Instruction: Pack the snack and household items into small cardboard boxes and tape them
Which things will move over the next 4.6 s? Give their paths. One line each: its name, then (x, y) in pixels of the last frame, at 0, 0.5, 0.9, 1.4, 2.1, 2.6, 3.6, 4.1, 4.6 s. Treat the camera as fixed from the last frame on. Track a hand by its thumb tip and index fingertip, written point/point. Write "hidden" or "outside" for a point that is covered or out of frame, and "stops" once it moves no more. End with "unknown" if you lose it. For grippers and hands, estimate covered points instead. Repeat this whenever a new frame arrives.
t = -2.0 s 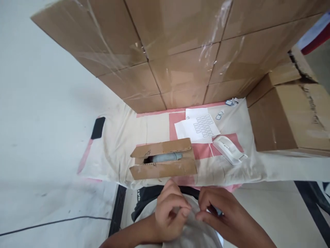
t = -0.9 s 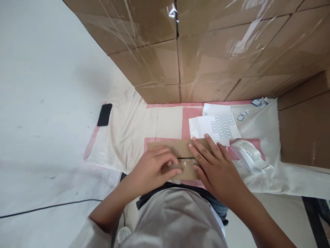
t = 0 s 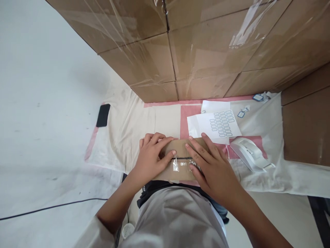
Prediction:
small cardboard box with smooth flaps: (180, 160) (178, 162) (174, 161) (184, 183) (184, 183) (184, 183) (174, 160) stops
sheet of blue-bordered labels: (217, 126) (213, 126) (220, 121) (226, 147) (228, 150) (227, 133) (217, 123) stops
small label sticker: hidden hidden hidden hidden (262, 160) (226, 143) (208, 163) (208, 162) (204, 162)
left hand: (173, 151)/(174, 141) (173, 154)/(171, 144) (170, 148)/(168, 139) (246, 153)/(245, 136) (251, 159)/(253, 161) (228, 141)/(235, 148) (187, 153)/(182, 142) (186, 154)/(183, 143) (186, 156)/(184, 144)
right hand: (193, 164)/(185, 146) (235, 127)/(236, 122) (236, 123)/(237, 124) (252, 147)/(246, 147) (262, 169)/(261, 173) (270, 129)/(257, 131) (208, 163)/(207, 169) (206, 161)/(211, 169) (202, 163)/(209, 167)

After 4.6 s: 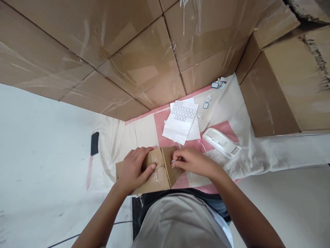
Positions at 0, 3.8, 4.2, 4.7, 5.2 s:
small cardboard box with smooth flaps: (150, 169) hidden hidden (289, 113) (289, 113)
small cardboard box with torn flaps: hidden (84, 86) (82, 88) (6, 152) (56, 167)
colorful patterned pouch: hidden (103, 98) (98, 101) (99, 123) (101, 182)
left hand: (154, 162)/(153, 151) (106, 105)/(103, 101) (102, 108)/(99, 106) unknown
right hand: (172, 164)/(179, 167) (93, 112)/(92, 100) (86, 86)/(89, 78) (36, 146)/(28, 150) unknown

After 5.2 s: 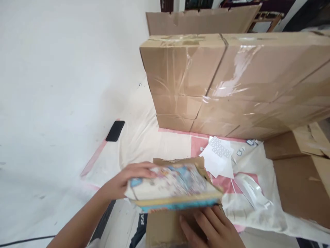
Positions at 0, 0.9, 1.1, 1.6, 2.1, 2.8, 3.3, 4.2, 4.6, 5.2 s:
small cardboard box with torn flaps: (136, 150) (195, 212) (194, 211) (197, 213) (204, 208) (203, 202) (199, 191) (194, 190) stops
colorful patterned pouch: (174, 186) (197, 205) (192, 202) (195, 201) (200, 196) (200, 193) hidden hidden hidden hidden
left hand: (143, 181)/(148, 169) (179, 199)/(192, 192) (177, 198)/(196, 197) (190, 219)/(184, 198) (181, 202)/(188, 198) (176, 183)/(176, 165) (190, 215)/(198, 194) (182, 202)/(198, 195) stops

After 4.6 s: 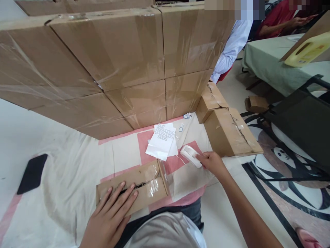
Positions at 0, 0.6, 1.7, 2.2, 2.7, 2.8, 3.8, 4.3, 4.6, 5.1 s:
small cardboard box with torn flaps: (133, 187) (132, 187) (133, 187) (133, 187) (126, 194) (126, 194) (124, 189) (118, 186) (122, 188) (122, 188)
strip of clear tape: hidden hidden (204, 165) (205, 167) outside (128, 247) (101, 210) (96, 202) stops
left hand: (126, 208)/(137, 191) (126, 207)/(136, 191) (125, 207)/(138, 190) (127, 205)/(138, 189) outside/(133, 233) (131, 239)/(130, 242) (103, 202)/(106, 192) (94, 188)/(93, 178) (76, 192)/(73, 183) (102, 174)/(104, 169)
right hand: (196, 155)/(208, 163) (199, 159)/(207, 172) (205, 163)/(208, 172) (204, 170)/(213, 176) (146, 243)/outside (140, 242)/outside (140, 188)/(136, 173) (152, 170)/(148, 162) (162, 139)/(169, 127) (156, 139)/(162, 137)

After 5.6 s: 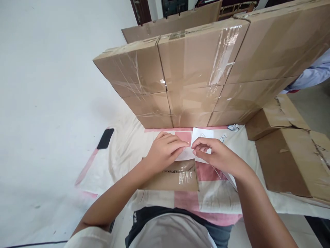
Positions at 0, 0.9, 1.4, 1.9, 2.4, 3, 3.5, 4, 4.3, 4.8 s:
sheet of blue-bordered labels: (187, 152) (179, 145) (169, 131) (158, 129) (170, 138) (175, 141) (177, 149) (205, 138) (210, 140) (212, 144)
small label sticker: hidden hidden hidden hidden hidden hidden (184, 145) (170, 141) (180, 157) (206, 178)
left hand: (183, 145)/(187, 147) (170, 141)/(178, 139) (165, 122)/(163, 123) (172, 135)/(171, 128) (181, 139)/(180, 135) (184, 143)/(182, 141) (181, 147)/(181, 149) (166, 141)/(168, 144) (175, 158)/(176, 160) (191, 180)/(190, 159)
right hand: (192, 151)/(190, 152) (190, 146)/(182, 140) (177, 125)/(177, 129) (174, 135)/(173, 142) (186, 143)/(185, 150) (189, 146)/(189, 152) (188, 151)/(187, 162) (215, 138)/(210, 139) (217, 140)/(215, 140) (209, 179)/(209, 185)

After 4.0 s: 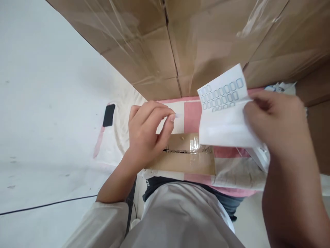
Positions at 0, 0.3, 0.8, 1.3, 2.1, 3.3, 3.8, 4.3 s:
small cardboard box with torn flaps: (180, 154) (180, 154) (180, 154) (183, 155) (186, 156) hidden hidden outside
sheet of blue-bordered labels: (227, 108) (234, 110) (231, 114) stops
small label sticker: (175, 116) (192, 137) (227, 162) (199, 167) (199, 166) hidden hidden hidden
left hand: (170, 116)/(173, 120) (184, 139)/(186, 141) (207, 163)/(206, 139) (188, 157)/(191, 140) (186, 157)/(190, 142) (185, 153)/(188, 147) stops
right hand: (249, 107)/(240, 108) (250, 109)/(244, 109) (231, 162)/(230, 168) (214, 166)/(203, 169) (202, 161)/(207, 147) unknown

